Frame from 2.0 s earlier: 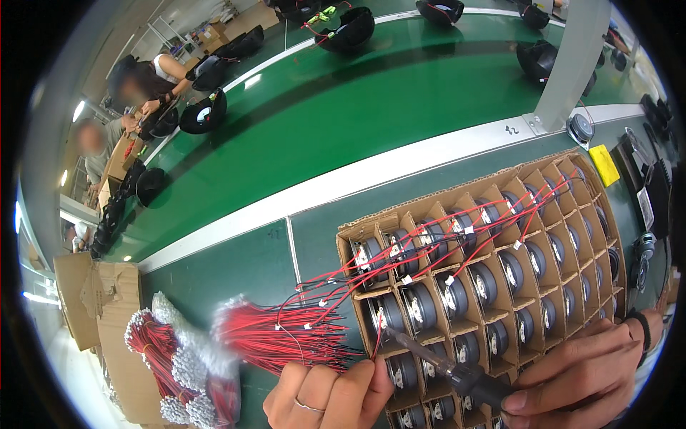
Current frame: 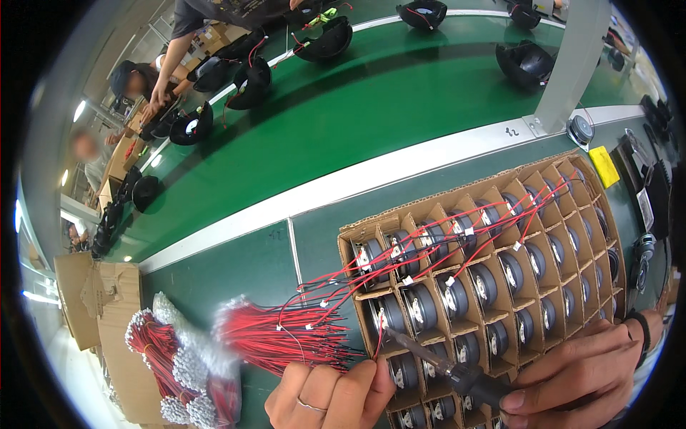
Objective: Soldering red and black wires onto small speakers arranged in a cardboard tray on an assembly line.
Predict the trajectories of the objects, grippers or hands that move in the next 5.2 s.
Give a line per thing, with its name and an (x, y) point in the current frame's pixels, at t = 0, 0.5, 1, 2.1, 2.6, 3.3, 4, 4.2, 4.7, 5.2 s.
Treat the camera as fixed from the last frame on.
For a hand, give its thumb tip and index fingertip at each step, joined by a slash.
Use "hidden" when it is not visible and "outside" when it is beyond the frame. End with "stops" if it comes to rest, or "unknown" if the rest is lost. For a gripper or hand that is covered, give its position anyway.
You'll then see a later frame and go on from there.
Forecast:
soldering iron with black handle: (477, 384) (477, 384) (483, 383) (510, 358) (514, 353) (520, 340) (519, 340) (517, 341) (520, 343) (521, 328)
left hand: (370, 359)/(371, 367) (370, 359)/(371, 368) (370, 359)/(371, 367) (367, 363)/(371, 368) (367, 361)/(370, 366) (364, 363)/(367, 368) (365, 363)/(369, 366) (365, 363)/(370, 367) (364, 363)/(368, 366) (294, 381)/(276, 361)
right hand: (515, 408)/(537, 411) (514, 410)/(536, 414) (514, 417)/(541, 416) (512, 402)/(550, 406) (537, 391)/(570, 392) (559, 363)/(575, 366) (535, 379)/(562, 383) (522, 388)/(557, 389) (561, 367)/(572, 368) (533, 378)/(571, 386)

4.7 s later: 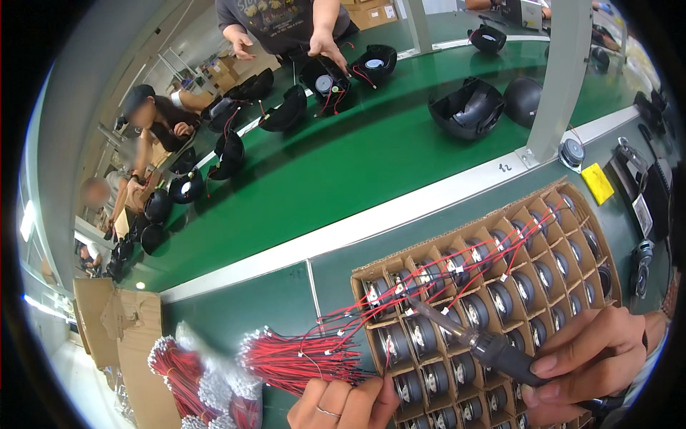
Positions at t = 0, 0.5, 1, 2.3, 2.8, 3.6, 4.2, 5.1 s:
soldering iron with black handle: (504, 357) (508, 345) (519, 336) (510, 331) (518, 334) (516, 341) (514, 347) (506, 367)
red and black wire lead: hidden hidden hidden (230, 329) (322, 396) (382, 374) (395, 351) (397, 349)
left hand: (376, 380)/(379, 382) (316, 395)/(302, 377) (287, 358)/(281, 347) (225, 347)/(219, 338) (294, 399)/(297, 398) (362, 405)/(385, 392) (379, 361)/(380, 351) (387, 363)/(388, 352)
right hand: (546, 377)/(547, 375) (523, 388)/(555, 392) (537, 374)/(565, 373) (526, 367)/(548, 358) (531, 367)/(556, 358) (524, 379)/(561, 372) (522, 387)/(561, 378) (509, 391)/(539, 396)

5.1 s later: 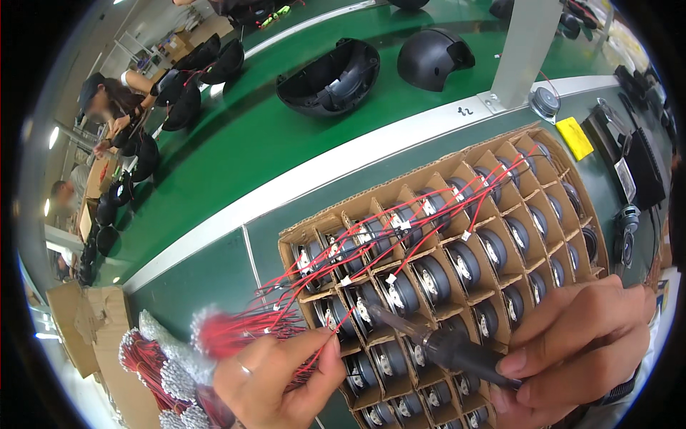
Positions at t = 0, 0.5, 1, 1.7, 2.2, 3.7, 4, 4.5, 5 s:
right hand: (475, 388)/(514, 400) (480, 408)/(525, 395) outside/(526, 401) (496, 423)/(517, 402) outside/(522, 409) (474, 398)/(527, 398) (478, 398)/(529, 398) stops

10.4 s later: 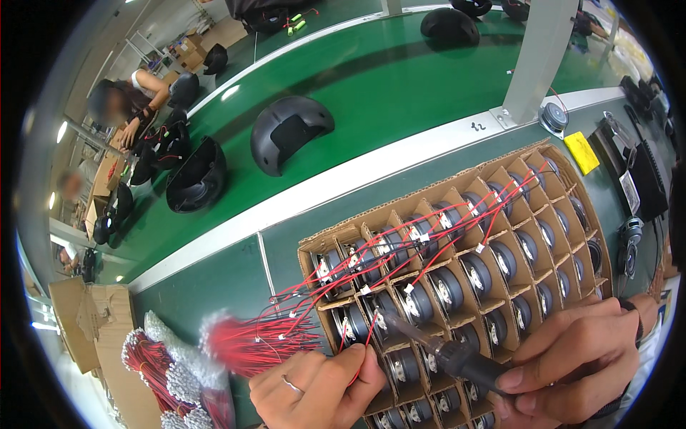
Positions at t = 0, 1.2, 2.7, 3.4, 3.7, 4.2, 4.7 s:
soldering iron with black handle: (475, 367) (474, 367) (476, 368) (479, 367) (480, 368) (482, 367) (489, 350)
right hand: (491, 404)/(536, 402) (494, 402)/(536, 401) (497, 399)/(536, 399) (496, 400)/(536, 400) (498, 399)/(535, 399) (506, 406)/(537, 397) (502, 398)/(550, 390)

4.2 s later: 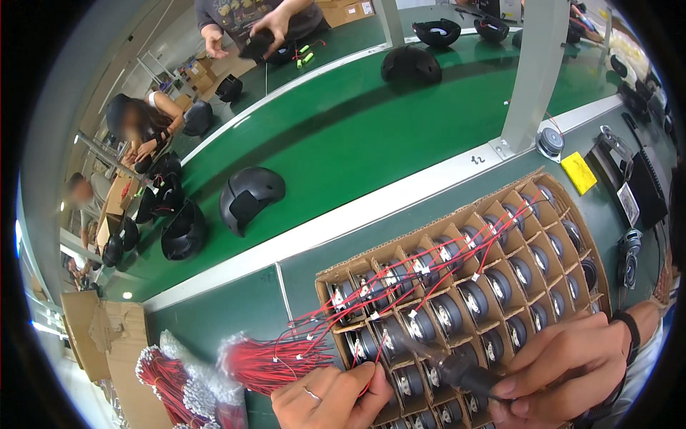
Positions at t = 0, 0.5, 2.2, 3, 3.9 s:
soldering iron with black handle: (477, 379) (482, 363) stops
red and black wire lead: (377, 359) (377, 360) hidden (362, 354) (357, 372)
right hand: (500, 413)/(527, 404) (495, 405)/(536, 396) (496, 397)/(527, 400) (491, 397)/(527, 399) (490, 397)/(531, 398)

